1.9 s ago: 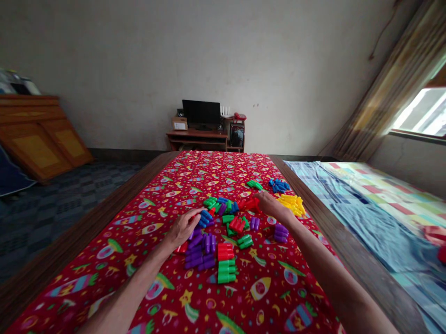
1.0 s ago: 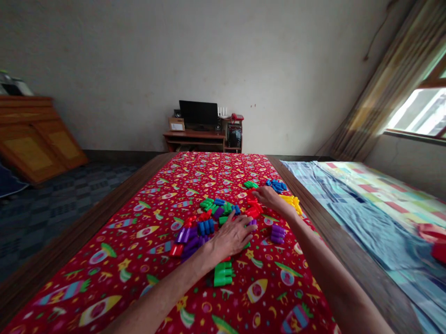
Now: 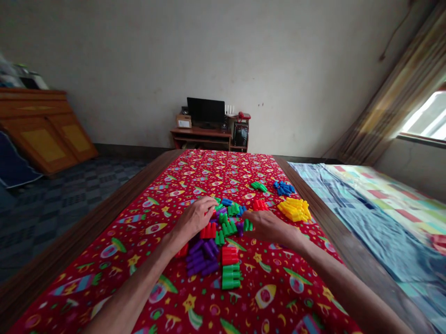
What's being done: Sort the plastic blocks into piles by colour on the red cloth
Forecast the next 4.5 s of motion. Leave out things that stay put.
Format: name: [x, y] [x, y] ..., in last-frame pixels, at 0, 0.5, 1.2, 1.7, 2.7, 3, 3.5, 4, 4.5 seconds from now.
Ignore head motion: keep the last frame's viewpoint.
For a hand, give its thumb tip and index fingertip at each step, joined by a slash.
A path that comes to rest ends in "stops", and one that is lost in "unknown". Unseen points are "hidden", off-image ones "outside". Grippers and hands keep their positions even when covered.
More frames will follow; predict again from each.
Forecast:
green plastic block: [248, 225] [232, 208] [251, 186] [252, 187] hidden hidden hidden hidden hidden
green plastic block: [214, 202] [214, 202] [214, 202] [229, 196] [255, 185] [255, 185] hidden hidden hidden
green plastic block: [218, 208] [218, 208] [218, 208] [218, 208] [218, 208] [218, 208] [230, 189] [247, 184] [247, 184]
left hand: [213, 207]/[219, 208] [187, 201]/[189, 201] stops
right hand: [246, 234]/[243, 221] [235, 209]/[228, 208] [250, 191]/[246, 188] unknown

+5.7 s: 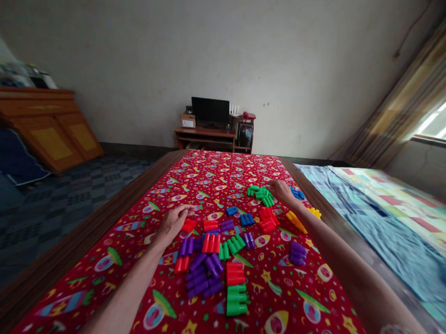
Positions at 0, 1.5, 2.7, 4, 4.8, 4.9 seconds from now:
green plastic block: [236, 244] [235, 248] [265, 193] hidden hidden hidden
small red plastic block: [210, 225] [210, 225] [210, 225] [264, 221] [270, 215] [271, 215]
blue plastic block: [247, 220] [247, 220] [247, 220] [247, 220] [236, 232] [233, 239]
left hand: [191, 209]/[194, 210] [192, 209]/[194, 210] [191, 209]/[195, 210] [198, 229]/[202, 217] [237, 236]/[237, 230] [236, 229]/[234, 230]
right hand: [266, 188]/[267, 190] [234, 236]/[230, 236] [269, 198]/[267, 192] [262, 213]/[265, 220] [261, 222]/[260, 223] [254, 232]/[250, 231]

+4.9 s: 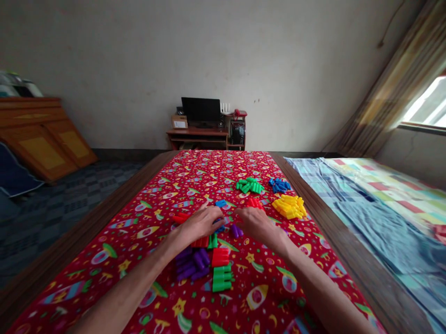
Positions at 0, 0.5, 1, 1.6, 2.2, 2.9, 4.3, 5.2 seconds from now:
small blue plastic block: [221, 203] [226, 213] [241, 198] [258, 182] [266, 183] [275, 184] hidden hidden
blue plastic block: [220, 228] [217, 226] [219, 224] [220, 223] [222, 218] [278, 185] hidden hidden
purple plastic block: [237, 231] [237, 231] [237, 231] [237, 231] [237, 231] [237, 231] [221, 231] [268, 253]
left hand: [224, 220]/[223, 221] [217, 211]/[222, 213] [217, 236]/[222, 229] [217, 227]/[225, 215] [221, 220]/[222, 202] [221, 226]/[229, 223] [208, 226]/[212, 219] [193, 221]/[198, 216]
right hand: [240, 221]/[237, 221] [231, 220]/[226, 220] [221, 218]/[220, 218] [256, 185]/[254, 183] unknown

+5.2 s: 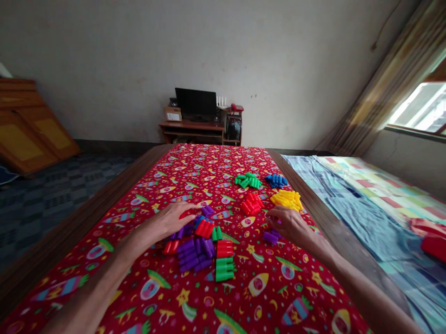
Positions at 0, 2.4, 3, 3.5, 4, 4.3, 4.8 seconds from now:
purple plastic block: [208, 212] [208, 212] [208, 212] [234, 203] [276, 229] [277, 232] hidden
purple plastic block: hidden [200, 220] [200, 220] [200, 220] [202, 221] [213, 216] [266, 222]
left hand: [193, 215]/[197, 210] [195, 237]/[199, 223] [193, 225]/[195, 209] [183, 234]/[183, 226] [191, 228]/[198, 220] [217, 220]/[224, 209] [262, 222]/[268, 218]
right hand: [271, 222]/[268, 223] [277, 171]/[278, 176] [221, 204]/[219, 206] [235, 208]/[229, 205] [271, 232]/[268, 234] [277, 221]/[270, 222] [269, 201]/[265, 203]

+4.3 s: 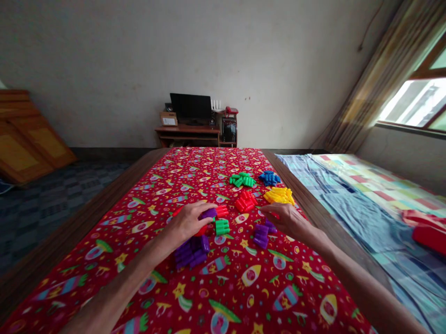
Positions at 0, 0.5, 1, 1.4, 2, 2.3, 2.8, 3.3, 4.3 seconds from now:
purple plastic block: [208, 214] [259, 217] [259, 218] [259, 218] hidden hidden hidden hidden hidden
purple plastic block: [201, 245] [201, 243] [201, 241] [201, 240] [261, 222] [262, 223] [263, 223] [264, 224] hidden
purple plastic block: [186, 225] [186, 225] [189, 220] [191, 217] [252, 226] [256, 228] [256, 228] [256, 228] hidden
wide purple plastic block: [184, 255] [184, 255] [184, 255] [184, 255] [184, 255] [184, 255] [187, 243] [187, 233] [251, 224]
purple plastic block: hidden hidden hidden hidden hidden hidden [202, 243] [197, 245] [269, 220]
left hand: [211, 218]/[218, 208] [255, 218]/[261, 214] [191, 227]/[202, 219] [191, 218]/[196, 216] [249, 231]/[254, 224] [247, 225]/[255, 218] [188, 248]/[194, 229] [190, 233]/[197, 224] [251, 230]/[257, 217]
right hand: [267, 216]/[262, 218] [261, 198]/[257, 200] [190, 276]/[192, 271] [209, 256]/[201, 253] [261, 217]/[254, 217] [262, 210]/[256, 210] [225, 228]/[220, 233] [204, 252]/[196, 239] [266, 206]/[267, 210]

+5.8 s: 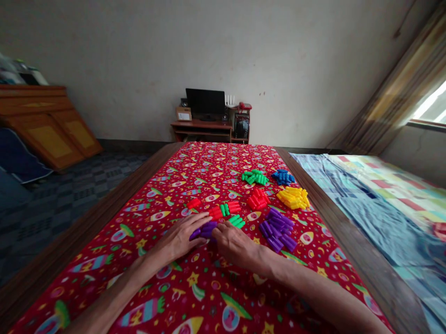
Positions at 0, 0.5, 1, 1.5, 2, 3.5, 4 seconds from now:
purple plastic block: [208, 230] [228, 244] [276, 225] [275, 231] hidden [279, 232] [279, 232]
purple plastic block: [197, 234] [214, 241] [206, 238] [208, 230] [199, 241] [273, 218] [275, 218]
left hand: [206, 236]/[211, 221] [218, 246]/[224, 230] [205, 239]/[215, 230] [212, 228]/[208, 227] [205, 245]/[208, 231] [241, 256]/[248, 254] [231, 239]/[239, 238]
right hand: [221, 245]/[211, 244] [231, 252]/[222, 249] [282, 233]/[276, 231] [272, 233]/[264, 229] [269, 224]/[263, 219] [282, 210]/[277, 213] [295, 227]/[286, 232]

